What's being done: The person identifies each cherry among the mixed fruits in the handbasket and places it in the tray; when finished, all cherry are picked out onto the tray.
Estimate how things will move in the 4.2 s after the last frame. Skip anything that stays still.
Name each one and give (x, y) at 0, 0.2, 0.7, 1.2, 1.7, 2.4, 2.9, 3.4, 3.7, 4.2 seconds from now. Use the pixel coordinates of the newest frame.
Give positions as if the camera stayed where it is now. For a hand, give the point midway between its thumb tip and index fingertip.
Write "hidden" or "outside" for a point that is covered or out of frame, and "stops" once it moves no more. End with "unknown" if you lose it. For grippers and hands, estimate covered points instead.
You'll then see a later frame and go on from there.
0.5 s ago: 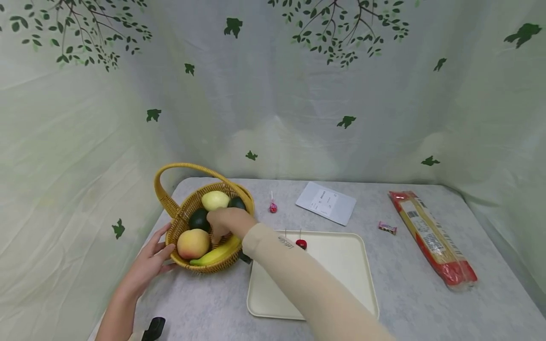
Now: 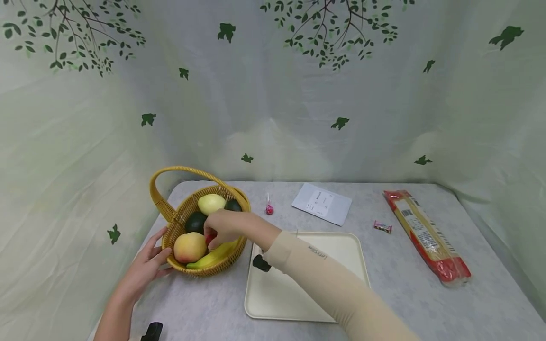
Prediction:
red cherry: (210, 238) (212, 244) (241, 250) (277, 241) (305, 236) (313, 240) (314, 243) stops
right hand: (203, 245) (202, 248) (232, 254) (266, 246) (295, 239) (304, 241) (304, 245) (306, 245) (307, 241) (290, 233)

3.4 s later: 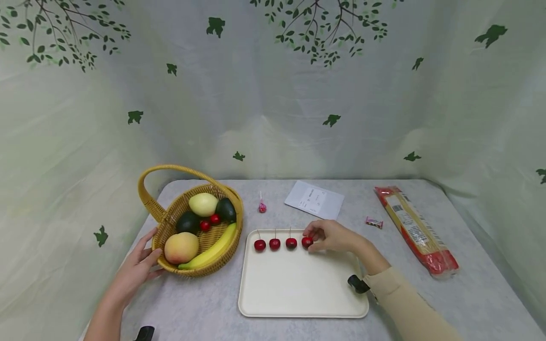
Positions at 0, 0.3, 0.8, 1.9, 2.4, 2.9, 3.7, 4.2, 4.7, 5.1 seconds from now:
red cherry: (205, 225) (205, 225) (205, 225) (205, 225) hidden hidden hidden hidden (204, 246) hidden
right hand: (299, 243) (300, 238) (283, 231) (207, 248) (190, 238) (185, 232) (185, 233) (193, 245) (199, 242) (196, 249)

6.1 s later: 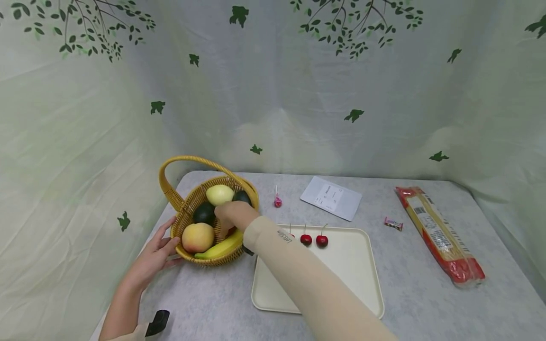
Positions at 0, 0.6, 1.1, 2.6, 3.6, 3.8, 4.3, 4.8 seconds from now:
red cherry: hidden hidden hidden (250, 237) (311, 231) (316, 230) (325, 230) (334, 227)
right hand: (214, 232) (213, 238) (217, 236) (241, 244) (299, 233) (305, 232) (314, 231) (320, 229)

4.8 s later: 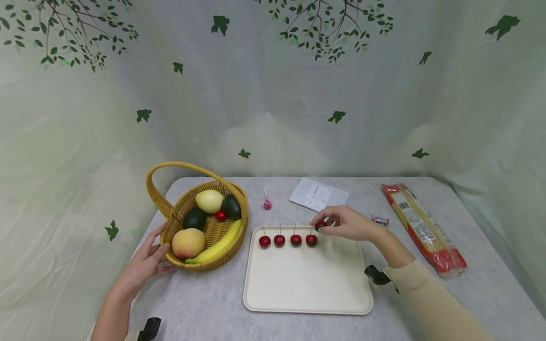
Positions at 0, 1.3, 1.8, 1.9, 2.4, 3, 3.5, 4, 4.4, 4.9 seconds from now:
red cherry: (321, 225) (326, 235) (328, 240) stops
right hand: (308, 228) (315, 238) (317, 243) (317, 243) (317, 243) (318, 243) (310, 235) (252, 240) (217, 239) (195, 230)

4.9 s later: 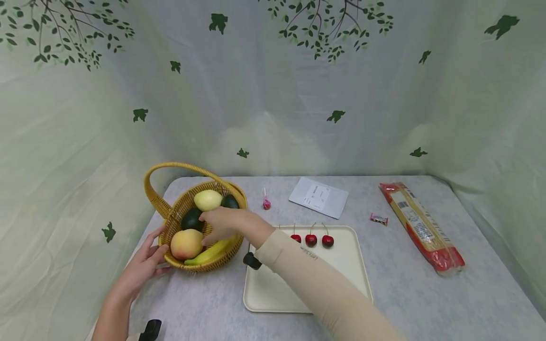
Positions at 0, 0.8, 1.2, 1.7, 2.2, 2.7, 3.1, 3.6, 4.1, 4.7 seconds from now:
red cherry: hidden hidden hidden hidden hidden hidden (208, 242) (208, 239) (207, 238) (237, 232)
right hand: (194, 231) (200, 230) (202, 234) (206, 243) (206, 238) (206, 244) (205, 247) (203, 247) (197, 242) (225, 240)

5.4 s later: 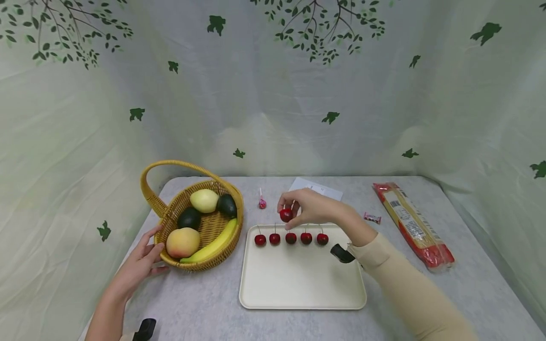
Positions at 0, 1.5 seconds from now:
red cherry: (286, 215) (338, 235)
right hand: (276, 222) (325, 241)

